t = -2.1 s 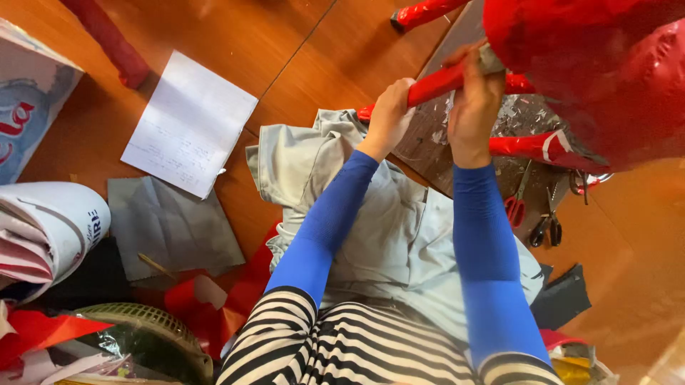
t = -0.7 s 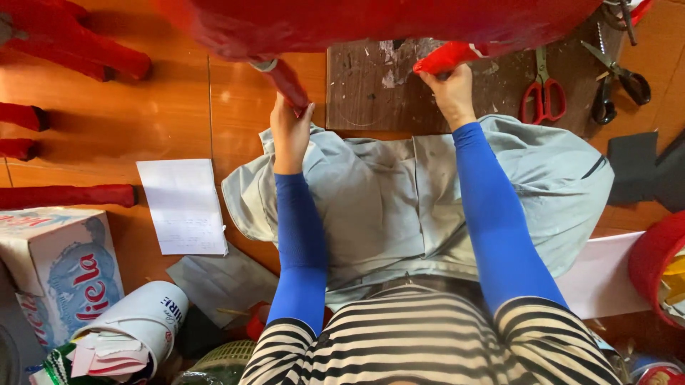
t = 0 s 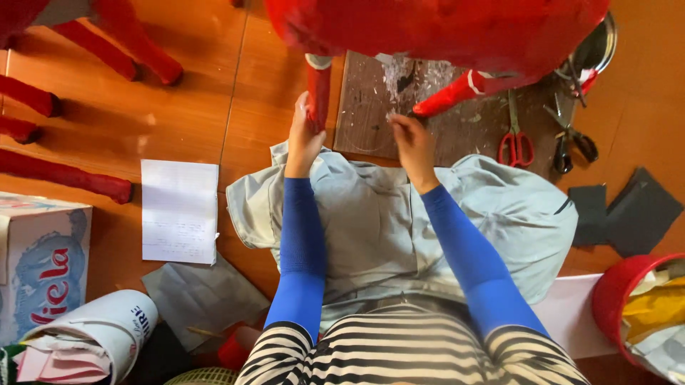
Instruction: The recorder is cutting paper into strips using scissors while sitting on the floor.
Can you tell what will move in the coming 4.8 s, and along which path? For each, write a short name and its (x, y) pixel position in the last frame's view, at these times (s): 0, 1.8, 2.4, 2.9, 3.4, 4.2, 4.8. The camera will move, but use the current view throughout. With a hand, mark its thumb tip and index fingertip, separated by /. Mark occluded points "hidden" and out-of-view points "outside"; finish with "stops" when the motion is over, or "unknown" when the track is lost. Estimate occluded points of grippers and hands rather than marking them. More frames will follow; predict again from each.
large red paper horse: (439, 32) hidden hidden (660, 124) stops
left hand: (321, 128)/(307, 92) (434, 184)/(429, 182) (430, 187)/(430, 184) (433, 188)/(432, 186) (431, 184)/(428, 183) (371, 289)/(376, 278) (141, 256)/(140, 256)

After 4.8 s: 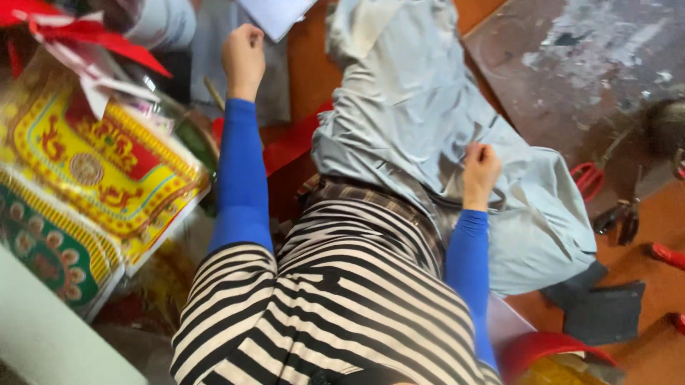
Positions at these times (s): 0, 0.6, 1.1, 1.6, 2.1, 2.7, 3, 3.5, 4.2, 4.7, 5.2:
red-handled scissors: (597, 169) (597, 169) (597, 169) (597, 169) (597, 169) (597, 169) (597, 169) (661, 154) (433, 214) (438, 189) (444, 220)
red paper strip with pale back: (287, 148) (287, 148) (285, 130) (272, 52) (471, 159) (531, 137) (547, 142) (581, 95) (562, 108) (638, 167) (557, 117)
left hand: (262, 33)/(261, 32) (284, 83)/(284, 74) (254, 86)/(250, 81) outside (513, 135)/(537, 125) (468, 143)/(482, 133) (452, 135)/(467, 119) (469, 112)/(490, 87) (424, 95)/(447, 72) (453, 82)/(467, 61) (437, 89)/(459, 58)
right hand: (474, 143)/(472, 147) (488, 132)/(493, 124) (482, 126)/(483, 118) (467, 138)/(467, 131) (475, 159)/(478, 147) (609, 139)/(606, 137) (603, 189)/(641, 183) (658, 174)/outside (457, 236)/(452, 212) (459, 232)/(462, 201) (452, 239)/(467, 213)

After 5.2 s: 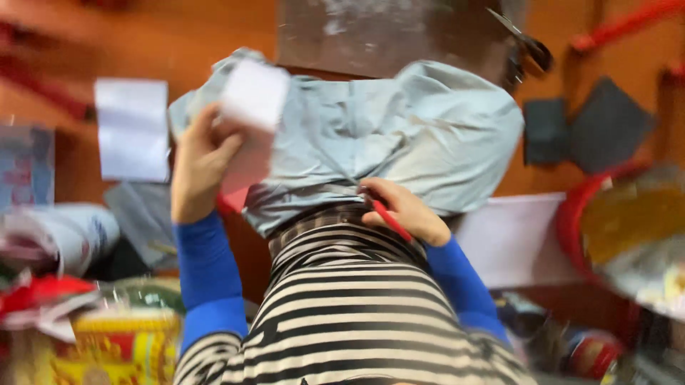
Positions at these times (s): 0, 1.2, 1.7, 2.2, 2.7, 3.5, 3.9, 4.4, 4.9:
red-handled scissors: (369, 200) (358, 184) (361, 181) (363, 189) (388, 131) outside (482, 20) (346, 141) (368, 88)
red paper strip with pale back: (248, 128) (287, 150) (278, 158) (273, 178) (293, 167) (342, 80) (321, 98) (295, 173) (313, 147)
left hand: (239, 137)/(232, 105) (284, 154)/(282, 148) (276, 159)/(279, 122) (284, 169)/(284, 156) (300, 159)/(301, 149) (312, 150)/(318, 132) (299, 121)/(305, 102) (303, 122)/(295, 84) (304, 142)/(305, 122)
right hand: (363, 221)/(359, 190) (342, 206)/(336, 188) (342, 207)/(339, 191) (344, 218)/(340, 202) (331, 184)/(340, 136) outside (434, 36)/(446, 24) (319, 140)/(315, 125) (332, 122)/(335, 92)

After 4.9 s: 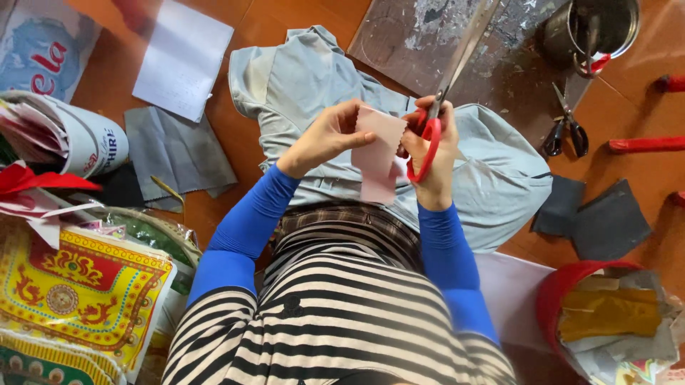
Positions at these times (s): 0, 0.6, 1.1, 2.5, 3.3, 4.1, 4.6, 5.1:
red-handled scissors: (435, 112) (438, 173) (415, 202) (434, 141) (426, 138) (430, 162) stops
red paper strip with pale back: (378, 148) (362, 115) (357, 122) (362, 126) (368, 135) (412, 143) (426, 131) (422, 130)
left hand: (374, 140)/(379, 122) (356, 124)/(364, 83) (351, 135)/(365, 85) (354, 133)/(371, 89) (360, 138)/(380, 94) (382, 160)/(407, 120) (352, 123)/(352, 118) (353, 122)/(357, 93)
right hand: (405, 131)/(421, 106) (442, 195)/(418, 169) (429, 227)/(396, 208) (434, 150)/(442, 139) (427, 145)/(432, 135) (453, 132)/(453, 123) (498, 140)/(502, 139) (494, 141)/(496, 141)

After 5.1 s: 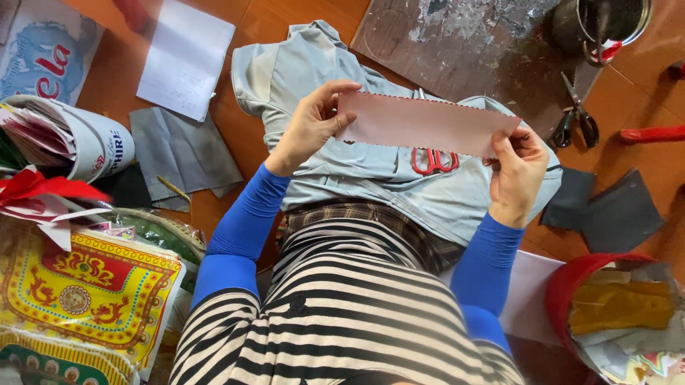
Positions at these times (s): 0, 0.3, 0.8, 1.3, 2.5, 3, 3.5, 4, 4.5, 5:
red paper strip with pale back: (426, 123) (425, 124) (411, 133) (406, 137) (417, 179) (416, 185) (407, 179) (402, 175) (396, 151) (391, 158)
left hand: (354, 117)/(358, 87) (352, 109)/(358, 93) (336, 109)/(338, 106) (337, 111)/(340, 106) (334, 174)/(325, 183) (401, 189)/(418, 184) (408, 196)/(403, 199) (407, 177)/(398, 192) (401, 150)/(398, 165) (396, 153)/(397, 168)
right hand: (500, 132)/(503, 132) (498, 132)/(499, 132) (490, 144)/(495, 142) (475, 156)/(475, 156) (495, 187)/(491, 184) (471, 185)/(456, 183) (461, 172)/(450, 174) (465, 170)/(452, 172) (416, 139)/(406, 128) (404, 137)/(400, 139)

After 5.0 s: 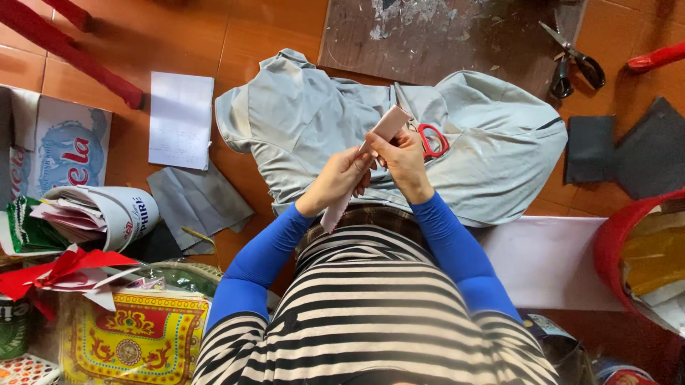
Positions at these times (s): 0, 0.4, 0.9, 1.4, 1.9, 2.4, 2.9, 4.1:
red paper strip with pale back: (365, 160) (370, 165) (371, 147) (389, 130) (405, 115) (428, 109) (420, 110) (402, 120)
left hand: (368, 154)/(374, 168) (373, 159)/(376, 176) (376, 144)/(378, 159) (381, 143)/(387, 155) (382, 145)/(390, 158) (377, 154)/(385, 171) (367, 141)/(373, 135) (368, 157)/(368, 175)
right hand: (372, 137)/(369, 140) (400, 119)/(401, 118) (432, 110)/(420, 119) (389, 127)/(385, 126) (383, 131)/(381, 136) (400, 120)/(398, 123) (394, 123)/(394, 127) (395, 123)/(390, 126)

